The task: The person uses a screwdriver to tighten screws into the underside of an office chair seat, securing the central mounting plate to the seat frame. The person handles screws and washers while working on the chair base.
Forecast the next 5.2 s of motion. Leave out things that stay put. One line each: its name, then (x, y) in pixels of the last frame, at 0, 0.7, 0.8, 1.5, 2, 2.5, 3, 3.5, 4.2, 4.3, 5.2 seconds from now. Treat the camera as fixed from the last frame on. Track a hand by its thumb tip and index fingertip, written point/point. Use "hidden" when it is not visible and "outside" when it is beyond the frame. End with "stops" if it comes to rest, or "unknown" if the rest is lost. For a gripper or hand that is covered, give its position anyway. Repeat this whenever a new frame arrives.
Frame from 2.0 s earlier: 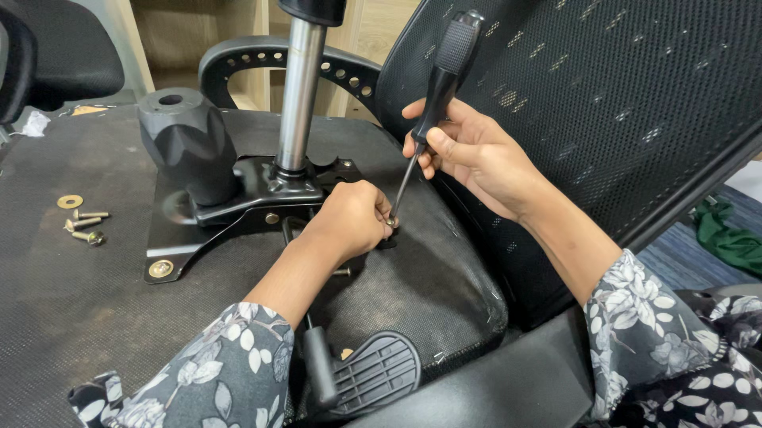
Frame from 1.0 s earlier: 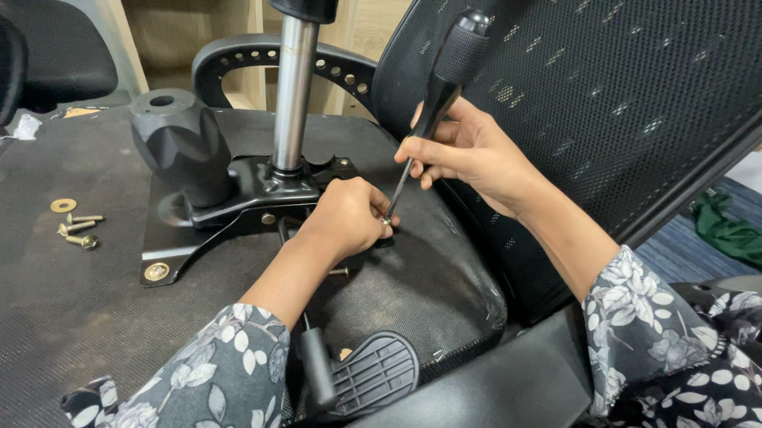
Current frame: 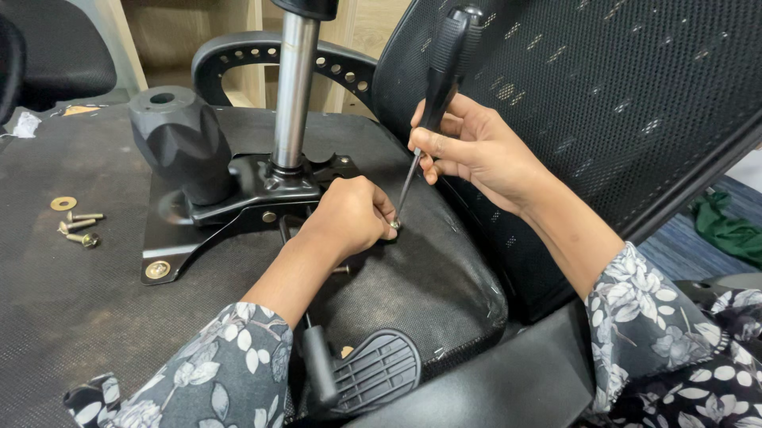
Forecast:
black-handled screwdriver: (435, 102) (436, 102) (440, 103) (442, 105) (428, 98) (429, 121) (437, 110) (427, 124) (424, 128) (421, 129) (435, 125)
brass screw: (394, 225) (392, 222) (391, 221) (386, 219) (394, 224) (385, 214) (368, 178) (345, 130) (327, 151) stops
left hand: (389, 234)/(389, 223) (392, 228)/(389, 219) (392, 226)/(389, 219) (384, 225)/(383, 216) (387, 230)/(391, 219) (382, 218)/(383, 215) (384, 177)/(386, 177) (340, 141)/(350, 126) (327, 157)/(331, 146) stops
right hand: (415, 135)/(411, 124) (408, 147)/(409, 120) (414, 142)/(410, 121) (413, 138)/(414, 128) (410, 140)/(405, 115) (406, 164)/(411, 130) (417, 131)/(423, 116) (407, 151)/(410, 136) (398, 168)/(403, 155) (393, 166)/(399, 153) (409, 149)/(421, 142)

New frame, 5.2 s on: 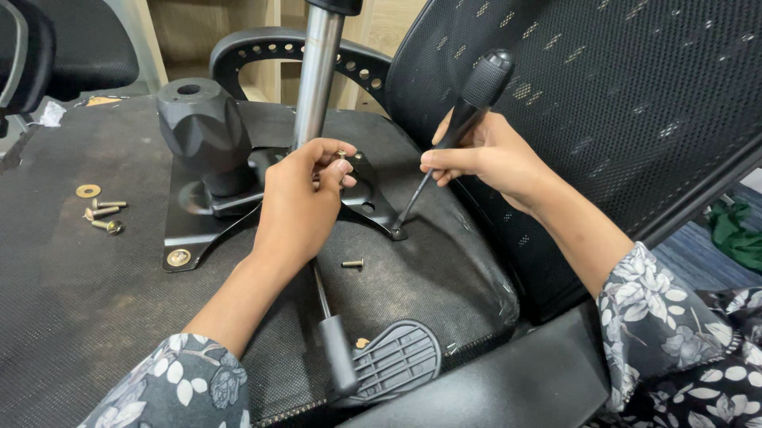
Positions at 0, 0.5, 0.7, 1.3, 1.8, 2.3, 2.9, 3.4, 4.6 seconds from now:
black-handled screwdriver: (454, 134) (451, 137) (451, 137) (449, 138) (449, 140) (446, 152) (434, 134) (437, 151) (420, 135)
right hand: (425, 157)/(438, 151) (424, 164)/(431, 150) (422, 166)/(429, 150) (420, 163)/(429, 153) (421, 169)/(431, 157) (414, 191)/(423, 176) (417, 148)/(417, 151) (414, 195)/(409, 182) (411, 141)/(408, 149)

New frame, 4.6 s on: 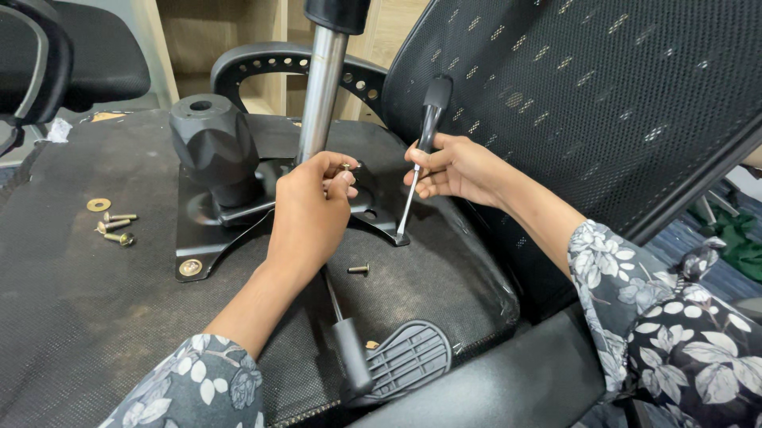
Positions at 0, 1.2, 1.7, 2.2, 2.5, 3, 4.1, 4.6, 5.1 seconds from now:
black-handled screwdriver: (424, 145) (449, 145) (453, 143) (448, 128) (457, 123) (424, 119) (452, 134) (453, 122) (457, 132)
brass screw: (345, 169) hidden hidden (384, 194) (358, 181) (351, 194) (365, 171) (368, 172) (388, 211)
black mesh-back office chair: (371, 202) (371, 202) (371, 202) (371, 202) (371, 202) (367, 201) (356, 197) (337, 194) (340, 197)
left hand: (345, 174)/(351, 166) (373, 223)/(373, 224) (370, 219)/(371, 213) (378, 196)/(381, 189) (360, 185)/(365, 173) (354, 202)/(361, 193) (368, 178)/(374, 169) (368, 179)/(371, 170) (383, 217)/(390, 207)
right hand: (415, 150)/(412, 158) (434, 129)/(445, 146) (442, 120)/(445, 144) (434, 124)/(429, 130) (447, 118)/(445, 129) (417, 122)/(414, 121) (447, 136)/(451, 132) (448, 122)/(445, 121) (451, 133)/(451, 129)

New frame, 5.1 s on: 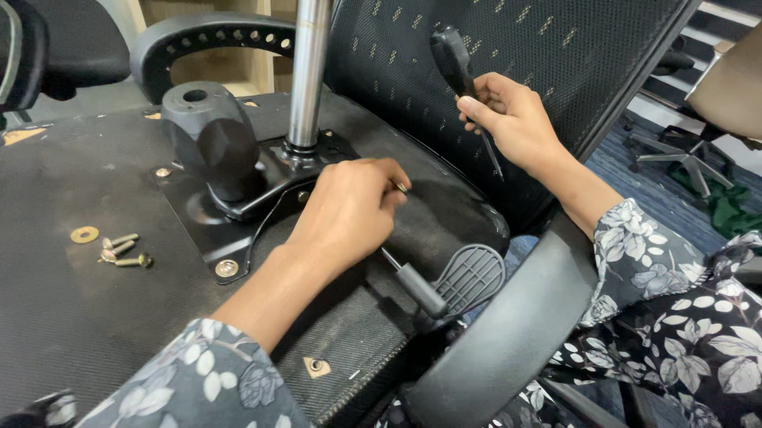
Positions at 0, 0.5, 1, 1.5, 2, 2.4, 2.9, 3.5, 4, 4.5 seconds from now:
black-handled screwdriver: (470, 100) (458, 102) (459, 105) (456, 113) (469, 122) (469, 137) (452, 142) (423, 139) (416, 149) (426, 125)
brass screw: (401, 188) (416, 245) (425, 264) (419, 284) (408, 293) (402, 297) (390, 311) hidden hidden hidden
black mesh-back office chair: (354, 174) (354, 174) (354, 174) (354, 174) (354, 174) (354, 174) (347, 181) (371, 206) (360, 210) (359, 208)
left hand: (396, 194)/(403, 183) (409, 250)/(421, 236) (417, 264)/(424, 262) (407, 293)/(418, 281) (401, 294)/(407, 268) (394, 300)/(398, 265) (378, 307)/(385, 292) (357, 343)/(367, 341) (348, 348)/(369, 350) (361, 336)/(385, 340)
right hand: (464, 102)/(463, 97) (451, 105)/(448, 102) (453, 109)/(448, 106) (452, 118)/(448, 118) (475, 120)/(454, 113) (480, 143)/(453, 126) (463, 127)/(438, 123) (438, 108)/(407, 101) (432, 116)/(406, 114) (436, 91)/(413, 97)

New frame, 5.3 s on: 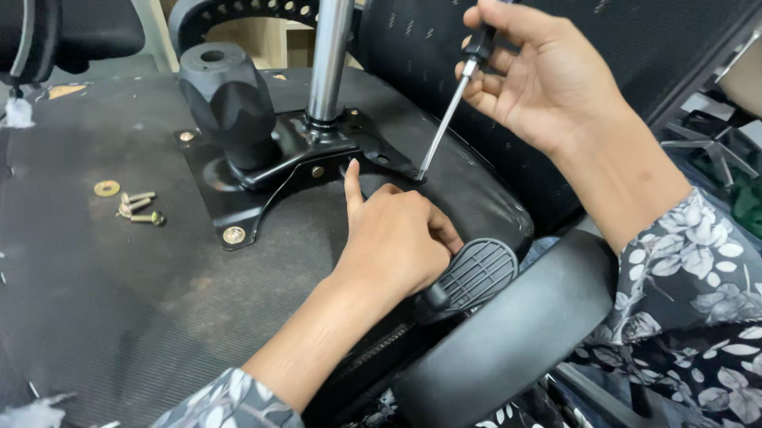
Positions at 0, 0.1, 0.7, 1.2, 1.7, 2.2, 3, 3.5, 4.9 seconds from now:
black-handled screwdriver: (475, 57) (470, 56) (492, 30) (527, 64) (523, 56) (522, 57) (469, 40) (469, 42) (456, 126)
brass screw: hidden hidden hidden hidden hidden (469, 159) (412, 263) (393, 296) (400, 281)
black mesh-back office chair: (375, 152) (370, 150) (341, 144) (357, 142) (357, 142) (357, 142) (357, 142) (357, 142) (303, 148)
left hand: (428, 244)/(457, 253) (429, 242)/(455, 248) (441, 196)/(438, 193) (454, 199)/(460, 187) (454, 211)/(461, 212) (463, 173)/(461, 165) (412, 281)/(429, 263) (391, 288)/(394, 276) (387, 291)/(396, 281)
right hand: (489, 9)/(478, 25) (481, 7)/(471, 23) outside (534, 37)/(530, 46) (519, 31)/(514, 37) (521, 33)/(515, 38) (458, 20)/(467, 19) (456, 31)/(472, 38) (467, 105)/(449, 68)

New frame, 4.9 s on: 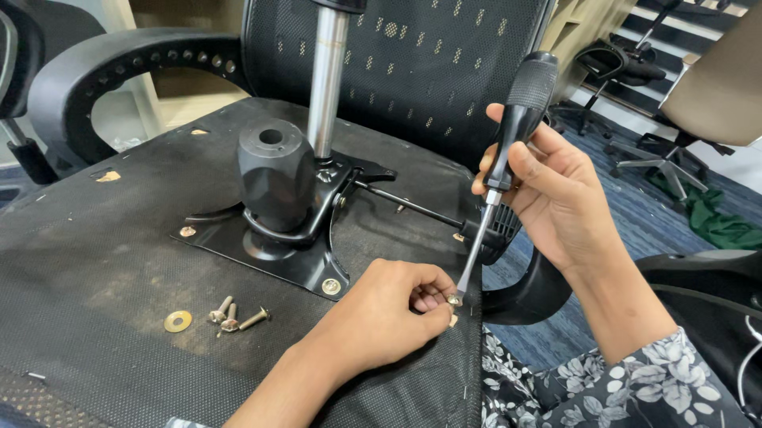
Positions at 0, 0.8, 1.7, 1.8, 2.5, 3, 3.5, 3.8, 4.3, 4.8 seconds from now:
black-handled screwdriver: (504, 164) (508, 165) (499, 148) (502, 148) (502, 155) (519, 170) (509, 175) (519, 172) (509, 173) (505, 172)
brass screw: (454, 302) (456, 301) (440, 290) (437, 288) (438, 283) (434, 286) (427, 287) (433, 283) stops
black mesh-back office chair: (350, 180) (351, 180) (312, 161) (309, 157) (301, 154) stops
left hand: (444, 312)/(447, 302) (447, 309)/(451, 298) (431, 295)/(434, 292) (428, 291)/(432, 289) (426, 289)/(432, 286) (422, 292)/(431, 290) (429, 298)/(439, 276) (429, 282)/(443, 275) stops
right hand: (517, 148)/(494, 114) (523, 148)/(500, 111) (512, 126)/(494, 98) (515, 125)/(497, 97) (513, 140)/(499, 108) (538, 164)/(527, 127) (512, 177)/(525, 158) (504, 175)/(495, 165) (505, 191)/(486, 152) (519, 186)/(499, 165)

